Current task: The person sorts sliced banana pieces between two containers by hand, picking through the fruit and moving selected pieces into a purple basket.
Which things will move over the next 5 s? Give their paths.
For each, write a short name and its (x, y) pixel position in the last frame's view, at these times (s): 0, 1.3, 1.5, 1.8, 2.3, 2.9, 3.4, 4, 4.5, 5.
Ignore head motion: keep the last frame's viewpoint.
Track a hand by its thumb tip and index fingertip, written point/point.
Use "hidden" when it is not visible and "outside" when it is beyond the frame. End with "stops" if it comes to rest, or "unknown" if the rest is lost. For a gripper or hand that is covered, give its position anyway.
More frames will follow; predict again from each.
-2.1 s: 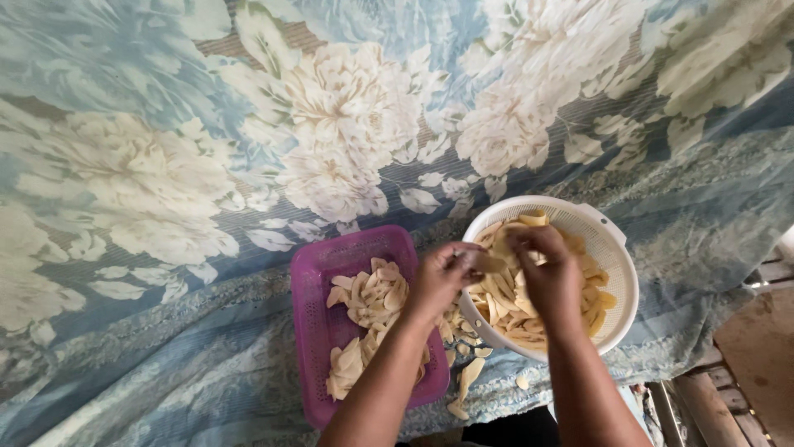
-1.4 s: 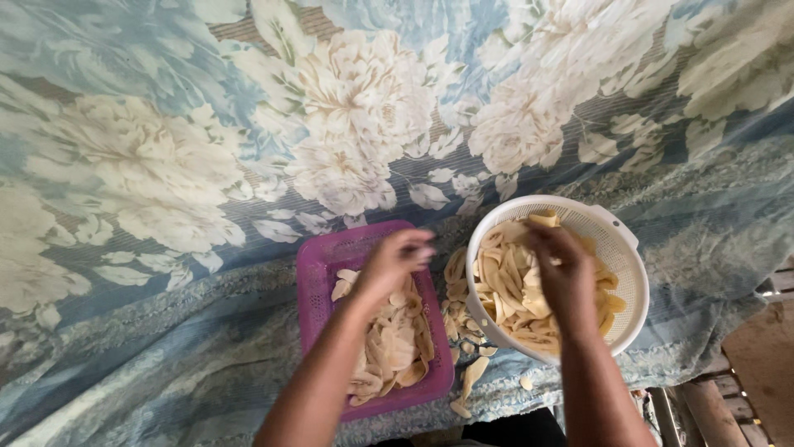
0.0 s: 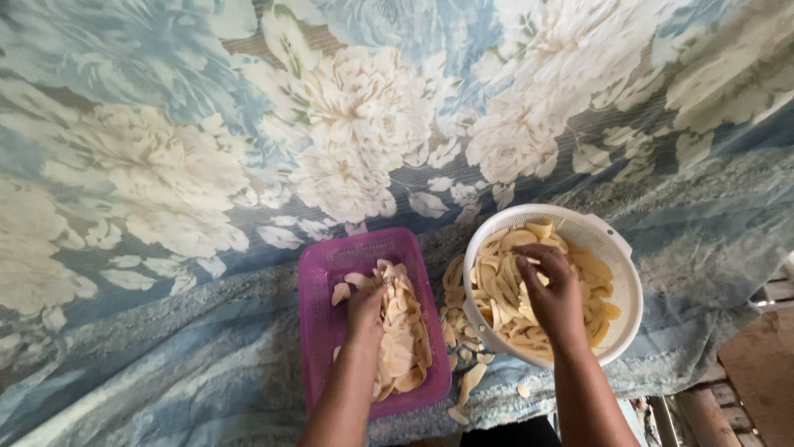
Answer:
bunch of banana slices: (393, 296) (378, 299) (385, 302) (380, 292) (385, 283) (388, 283) (382, 280) (389, 275) (370, 274) (369, 270)
left hand: (386, 281)/(385, 279) (378, 279)/(397, 269) (395, 286)/(406, 267) (385, 267)/(401, 258) (391, 274)/(404, 245) (394, 276)/(400, 248) (389, 267)/(396, 247) (394, 272)/(396, 247) (377, 268)/(381, 245) (373, 267)/(378, 244)
right hand: (519, 262)/(515, 251) (402, 300)/(394, 279) (412, 271)/(408, 262) (404, 282)/(395, 267) (495, 216)/(491, 201) (405, 278)/(410, 262) (410, 285)/(416, 259) (411, 280)/(420, 269) (495, 262)/(503, 245) (416, 296)/(414, 284)

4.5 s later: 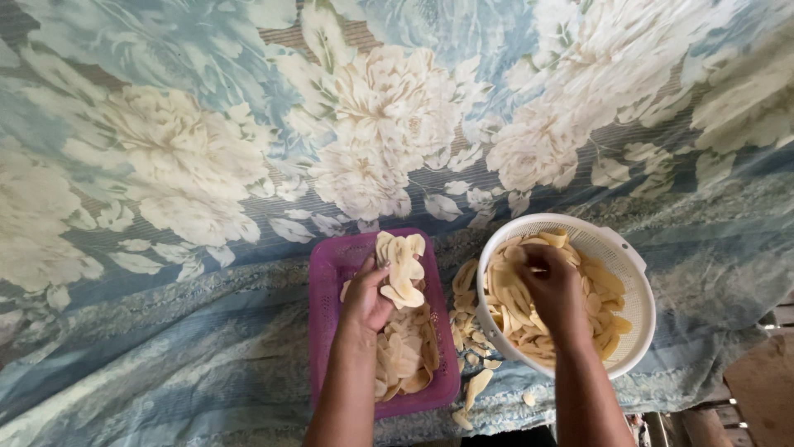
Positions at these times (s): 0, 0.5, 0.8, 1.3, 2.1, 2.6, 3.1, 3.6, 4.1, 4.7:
bunch of banana slices: (401, 268) (400, 264) (389, 252) (388, 254) (403, 263) (396, 267) (412, 276) (403, 268) (413, 271) (409, 263)
banana slice: hidden hidden hidden hidden (425, 246) (464, 231) hidden hidden hidden hidden
left hand: (389, 264)/(393, 241) (386, 263)/(392, 239) (375, 258)/(382, 235) (374, 260)/(379, 234) (392, 274)/(392, 242) (384, 273)/(388, 248) (399, 278)/(403, 256) (391, 269)/(394, 246) (416, 278)/(411, 252) (397, 272)/(406, 240)
right hand: (510, 266)/(519, 249) (428, 294)/(427, 282) (515, 265)/(512, 254) (511, 263)/(511, 250) (433, 243)/(431, 243) (479, 234)/(474, 224) (434, 261)/(438, 245) (515, 223)/(509, 212) (448, 263)/(450, 241) (525, 234)/(528, 217)

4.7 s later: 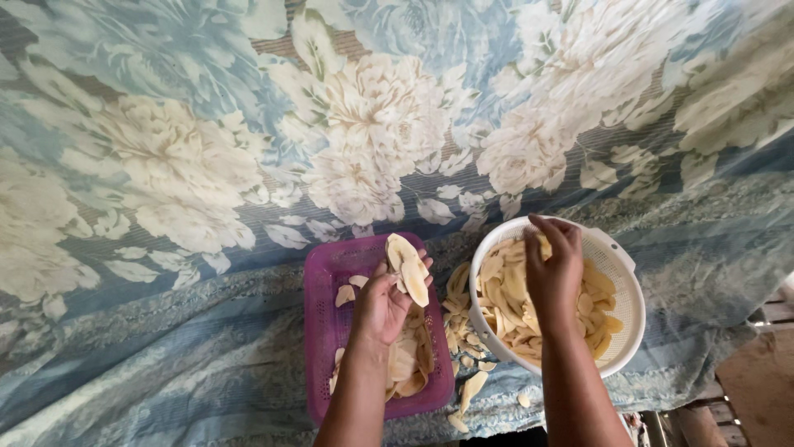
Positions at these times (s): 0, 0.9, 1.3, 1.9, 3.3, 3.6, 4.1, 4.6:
bunch of banana slices: (407, 267) (407, 257) (424, 251) (421, 265) (425, 259) (429, 259) (443, 268) (437, 269)
left hand: (396, 276)/(404, 245) (395, 262)/(400, 235) (418, 273)/(423, 252) (422, 277)/(421, 252) (426, 268)/(424, 247) (421, 262)/(428, 248) (442, 271)/(446, 264) (433, 271)/(437, 262)
right hand: (520, 236)/(523, 219) (539, 230)/(539, 220) (428, 271)/(435, 250) (479, 256)/(479, 244) (492, 253)/(485, 244) (560, 236)/(560, 229) (468, 279)/(469, 263) (509, 279)/(509, 271)

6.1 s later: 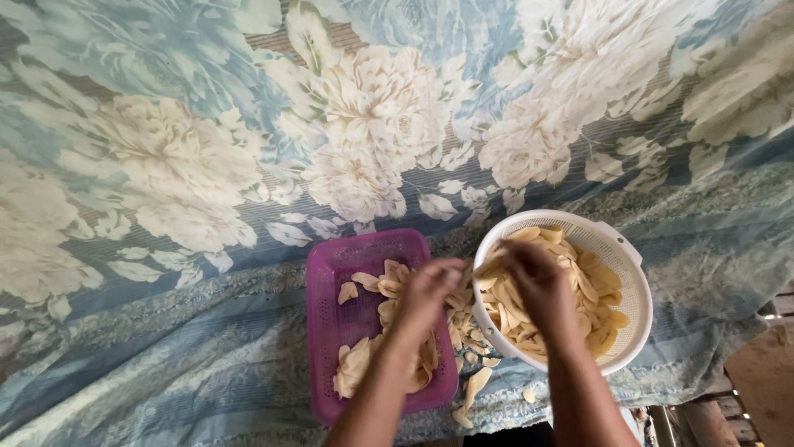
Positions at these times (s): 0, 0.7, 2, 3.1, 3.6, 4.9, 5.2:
small stack of banana slices: (395, 281) (402, 287) (431, 270) hidden hidden hidden hidden
left hand: (452, 277)/(456, 270) (406, 291)/(399, 282) (436, 279)/(435, 260) (405, 279)/(394, 276) (417, 274)/(409, 271) (435, 264)/(437, 252) (363, 289)/(376, 272)
right hand: (505, 262)/(503, 244) (517, 258)/(513, 250) (454, 259)/(448, 254) (546, 226)/(544, 223) (475, 260)/(473, 249) (477, 252)/(473, 239) (552, 232)/(545, 226)

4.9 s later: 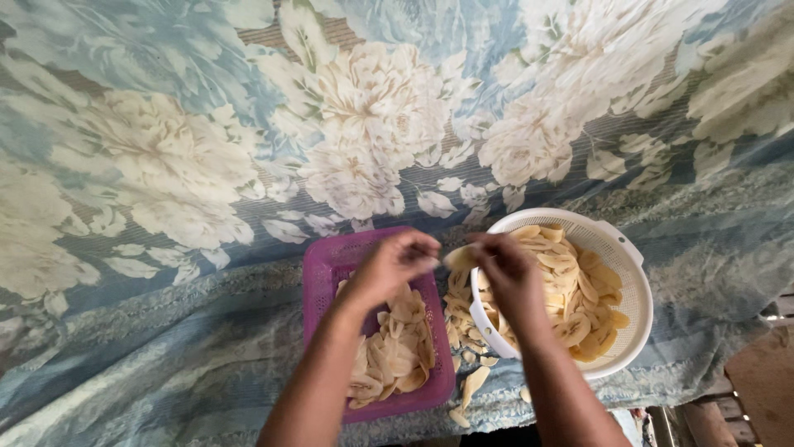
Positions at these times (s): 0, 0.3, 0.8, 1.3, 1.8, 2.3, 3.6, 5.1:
bunch of banana slices: hidden (405, 313) (405, 313) (405, 313) (405, 313) (405, 313) (384, 297) (393, 286)
banana slice: hidden (381, 284) (378, 284) (417, 280) (425, 263) (508, 256) hidden hidden
left hand: (434, 263)/(436, 251) (363, 286)/(376, 270) (374, 290)/(369, 280) (411, 285)/(412, 274) (427, 259)/(428, 255) (436, 253)/(442, 248) (374, 291)/(380, 280) (389, 283)/(397, 266)
right hand: (476, 251)/(473, 238) (552, 232)/(546, 226) (497, 252)/(491, 247) (436, 274)/(437, 254) (555, 228)/(550, 223) (534, 258)/(525, 247) (427, 302)/(422, 286) (434, 289)/(426, 273)

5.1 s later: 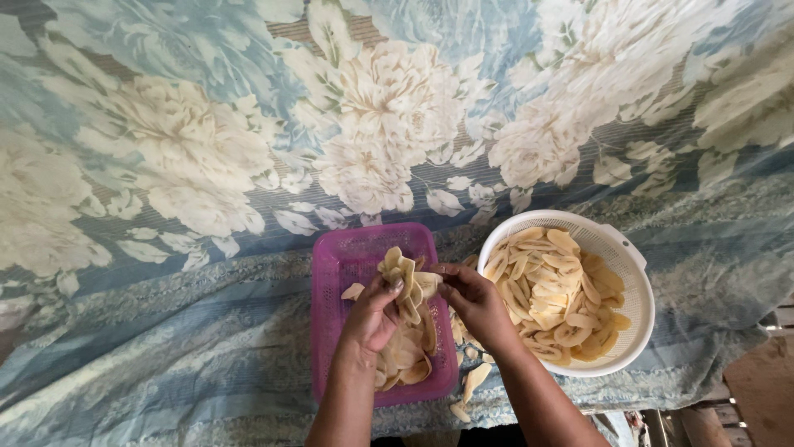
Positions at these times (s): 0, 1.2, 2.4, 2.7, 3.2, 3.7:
bunch of banana slices: (403, 282) (426, 285) (426, 283) (427, 285) (429, 286) (420, 278)
left hand: (397, 280)/(404, 263) (423, 289)/(425, 272) (410, 300)/(419, 264) (421, 308)/(427, 273) (415, 294)/(421, 267) (415, 302)/(418, 270)
right hand: (442, 287)/(434, 270) (514, 267)/(512, 251) (506, 274)/(508, 259) (442, 303)/(430, 289) (488, 273)/(487, 257) (437, 309)/(430, 296)

